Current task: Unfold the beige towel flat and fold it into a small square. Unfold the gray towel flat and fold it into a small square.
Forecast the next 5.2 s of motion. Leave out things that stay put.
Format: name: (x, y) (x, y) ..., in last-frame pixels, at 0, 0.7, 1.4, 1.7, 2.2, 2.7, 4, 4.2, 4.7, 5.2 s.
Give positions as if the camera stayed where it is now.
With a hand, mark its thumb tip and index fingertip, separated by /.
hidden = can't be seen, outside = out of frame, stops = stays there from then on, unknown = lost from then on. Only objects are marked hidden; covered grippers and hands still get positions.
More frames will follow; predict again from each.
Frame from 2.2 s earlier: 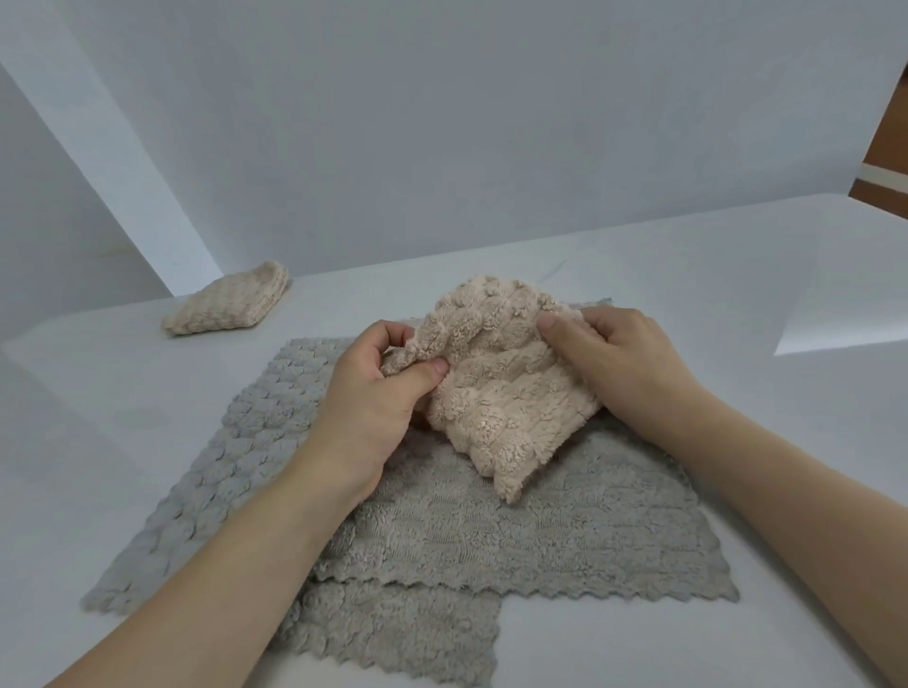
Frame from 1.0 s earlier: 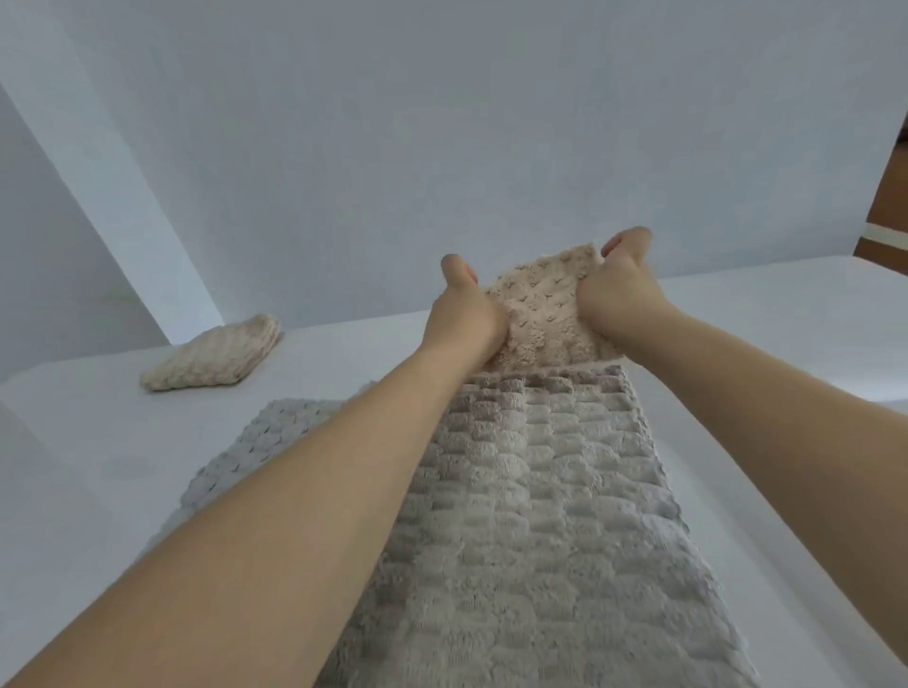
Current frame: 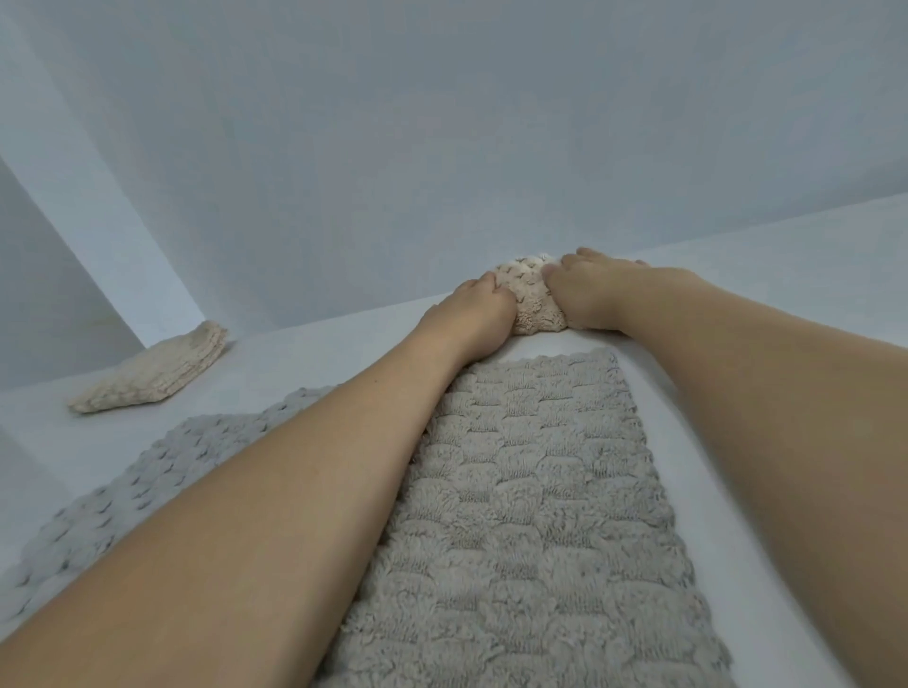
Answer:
gray textured towel: (518, 496) (518, 496) (518, 496) (416, 521) (421, 491) (282, 372) outside outside stops
left hand: (494, 294)/(484, 289) (472, 274)/(445, 263) outside/(80, 573) outside/(62, 647) outside/(44, 568) outside outside/(839, 642) outside/(857, 557) outside/(801, 434) outside/(772, 458)
right hand: (567, 282)/(553, 283) (574, 231)/(579, 207) outside/(255, 581) outside outside (474, 429)/(471, 433) outside outside outside/(896, 420) outside

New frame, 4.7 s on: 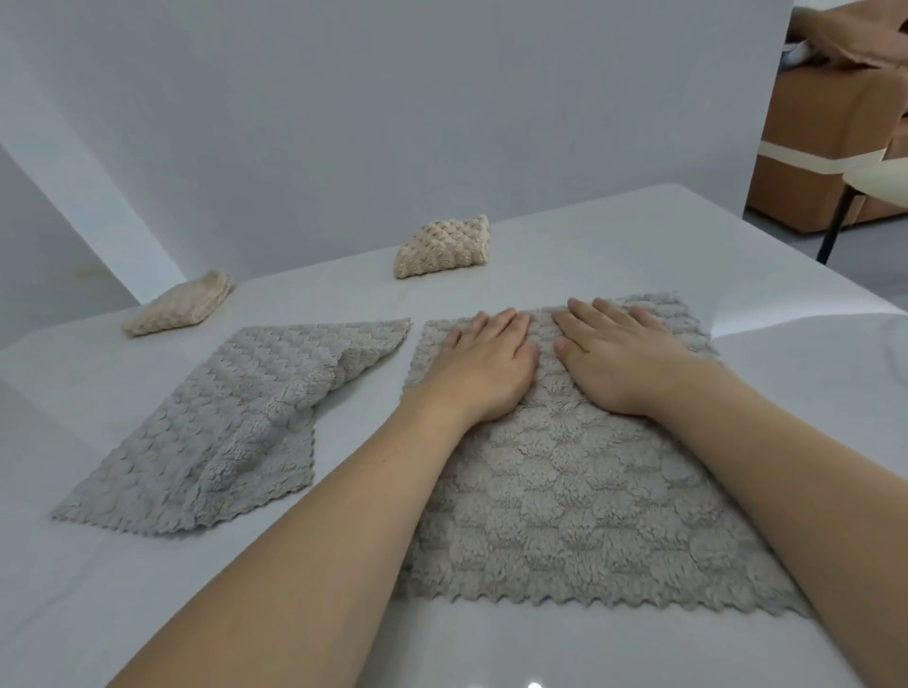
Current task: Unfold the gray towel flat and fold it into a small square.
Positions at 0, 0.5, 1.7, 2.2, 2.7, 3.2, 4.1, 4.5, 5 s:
left hand: (532, 340)/(527, 310) (516, 344)/(502, 315) (511, 337)/(493, 287) (530, 336)/(519, 306) (532, 335)/(530, 304) (520, 336)/(507, 307) (455, 339)/(438, 317) (516, 402)/(510, 354) (458, 394)/(444, 357)
right hand: (556, 334)/(554, 301) (577, 315)/(590, 273) (548, 346)/(558, 297) (574, 325)/(577, 283) (565, 332)/(563, 299) (586, 327)/(586, 294) (623, 317)/(635, 285) (560, 380)/(576, 330) (669, 365)/(685, 319)

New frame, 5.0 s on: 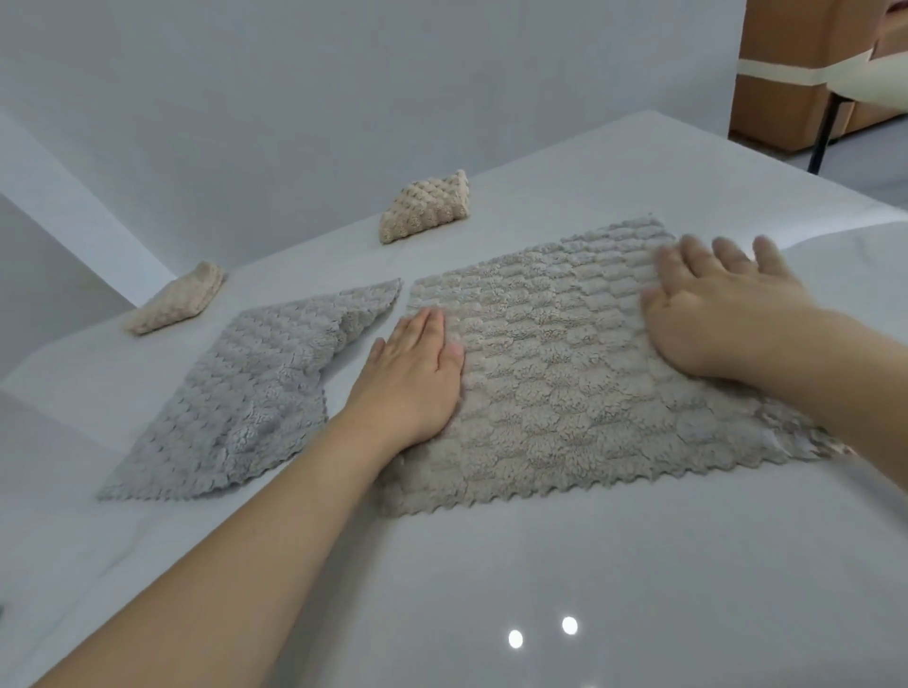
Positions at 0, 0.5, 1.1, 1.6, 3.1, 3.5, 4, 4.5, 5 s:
gray textured towel: (567, 357) (567, 357) (567, 357) (567, 357) (532, 351) (516, 342) (505, 325) (507, 318) (508, 311)
left hand: (453, 338)/(436, 307) (483, 392)/(467, 340) (499, 273)/(486, 253) (455, 293)/(435, 273) (456, 453)/(452, 448) (407, 311)/(404, 330) (417, 300)/(413, 307) (420, 293)/(415, 286) (426, 298)/(415, 300)
right hand: (647, 280)/(661, 237) (621, 344)/(624, 288) (554, 259)/(553, 228) (613, 245)/(618, 214) (651, 376)/(637, 365) (584, 239)/(600, 238) (576, 221)/(581, 218) (573, 205)/(573, 208) (581, 205)/(583, 207)

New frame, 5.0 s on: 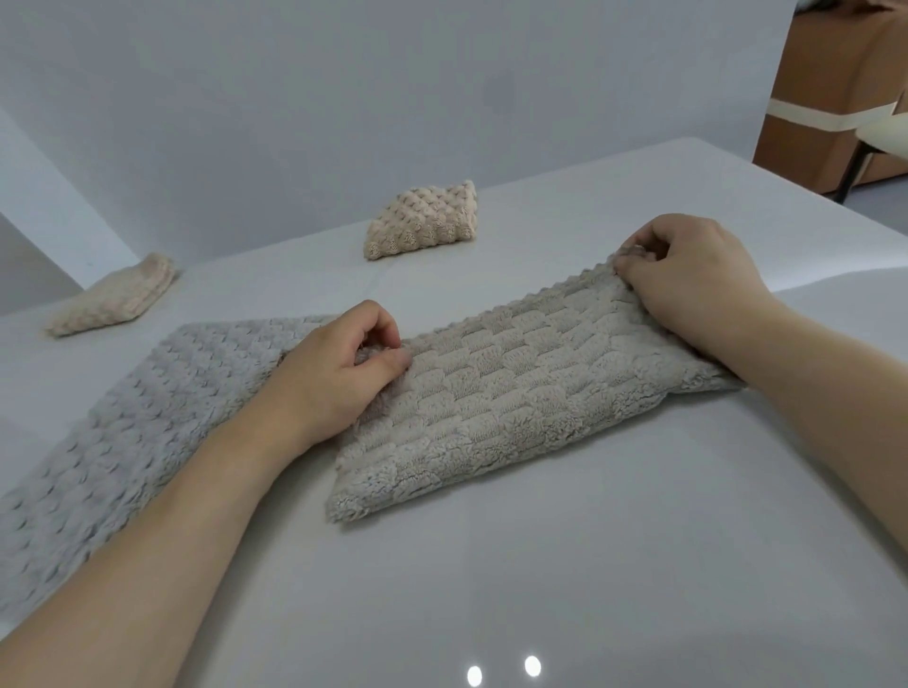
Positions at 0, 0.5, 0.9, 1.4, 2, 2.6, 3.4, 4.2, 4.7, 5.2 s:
left hand: (411, 350)/(397, 350) (401, 335)/(393, 345) (385, 327)/(396, 337) (380, 311)/(359, 335) (492, 357)/(469, 309) (488, 354)/(467, 308) (459, 325)/(431, 294) (482, 360)/(449, 317) (429, 369)/(396, 326) (502, 362)/(475, 312)
right hand: (622, 248)/(624, 250) (639, 250)/(645, 284) (644, 241)/(641, 239) (628, 238)/(632, 247) (513, 318)/(513, 280) (515, 320)/(516, 280) (538, 317)/(535, 271) (569, 334)/(562, 285) (589, 311)/(572, 279) (553, 337)/(550, 287)

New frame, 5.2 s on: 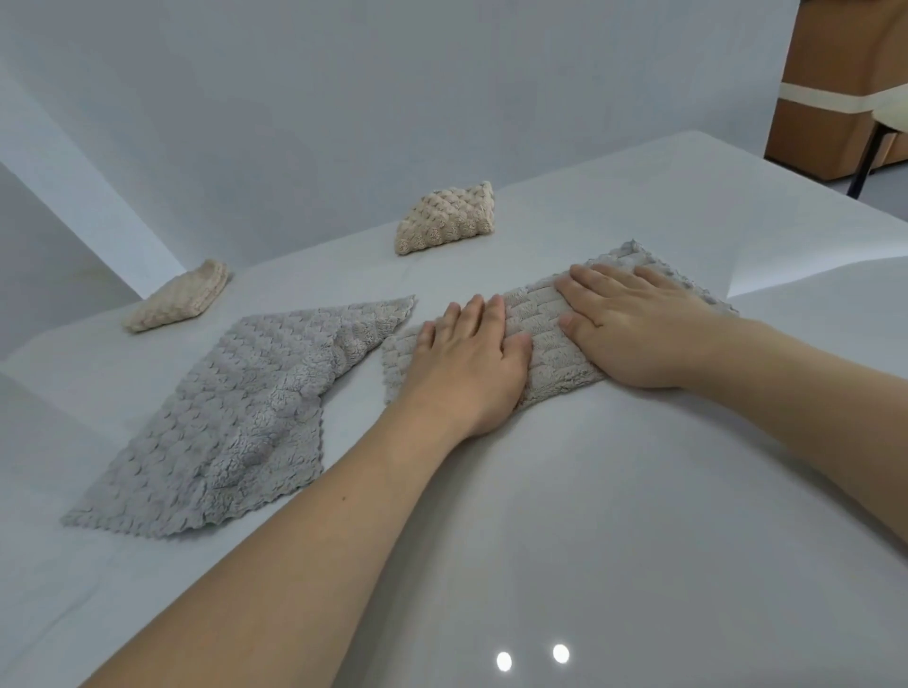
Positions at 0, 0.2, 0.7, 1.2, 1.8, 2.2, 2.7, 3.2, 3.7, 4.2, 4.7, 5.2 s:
gray textured towel: (546, 338) (546, 338) (539, 345) (526, 365) (541, 410) (534, 369) (532, 359) (533, 348) (537, 340) (534, 351) (512, 316) (501, 328)
left hand: (520, 331)/(496, 292) (478, 330)/(452, 297) (491, 368)/(445, 333) (546, 503)/(521, 482) (492, 514)/(497, 519) (532, 290)/(531, 302) (499, 290)/(497, 298) (495, 274)/(475, 297) (467, 353)/(458, 356) (459, 349)/(439, 356) (572, 370)/(544, 358) (558, 396)/(548, 364)
right hand: (563, 308)/(560, 268) (569, 306)/(567, 267) (554, 283)/(593, 271) (544, 302)/(560, 288) (538, 316)/(533, 301) (570, 227)/(571, 300) (568, 284)/(574, 289) (542, 287)/(565, 286) (547, 288)/(566, 288) (545, 291)/(569, 307) (542, 290)/(558, 303) (541, 295)/(557, 300)

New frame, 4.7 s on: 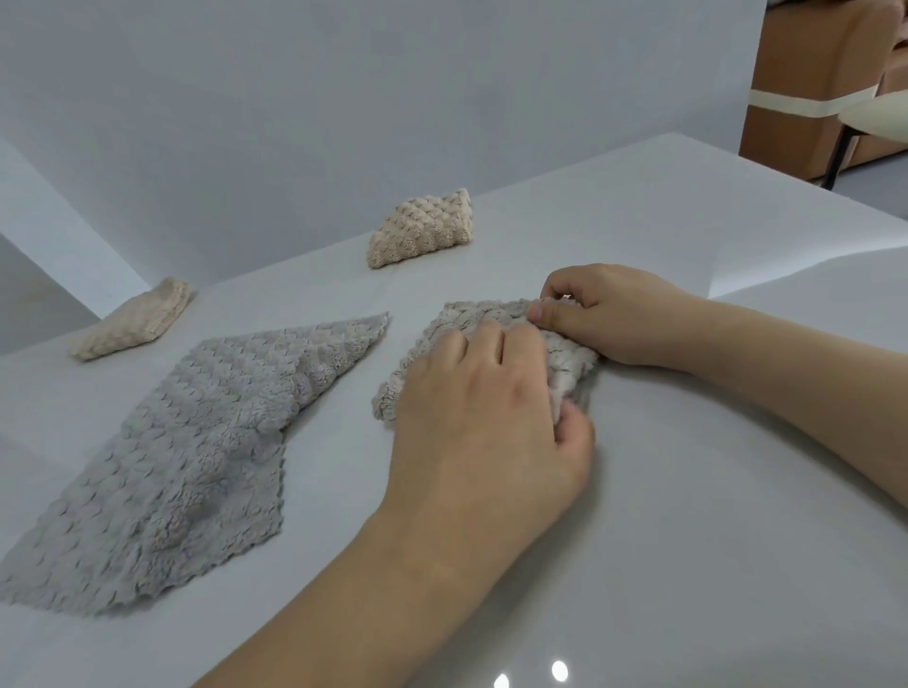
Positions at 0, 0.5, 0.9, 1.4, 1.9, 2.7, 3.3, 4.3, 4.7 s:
gray textured towel: (494, 333) (485, 346) (490, 348) (496, 350) (518, 357) (545, 368) (522, 540) (631, 585) (631, 585)
gray textured towel: (191, 447) (191, 447) (191, 447) (191, 447) (191, 447) (191, 447) (191, 447) (214, 455) (249, 450)
left hand: (564, 398)/(531, 384) (549, 426)/(536, 389) (550, 392)/(540, 420) (554, 429)/(548, 405) (460, 359)/(437, 338) (434, 336)/(434, 357) (346, 633)/(335, 619) (122, 400)/(136, 396) (188, 369)/(183, 380)
right hand: (526, 304)/(544, 318) (525, 310)/(543, 313) (523, 311)/(543, 316) (522, 310)/(545, 316) (535, 291)/(550, 294) (517, 310)/(527, 311) (440, 582)/(470, 581) (303, 335)/(356, 345) (329, 321)/(320, 323)

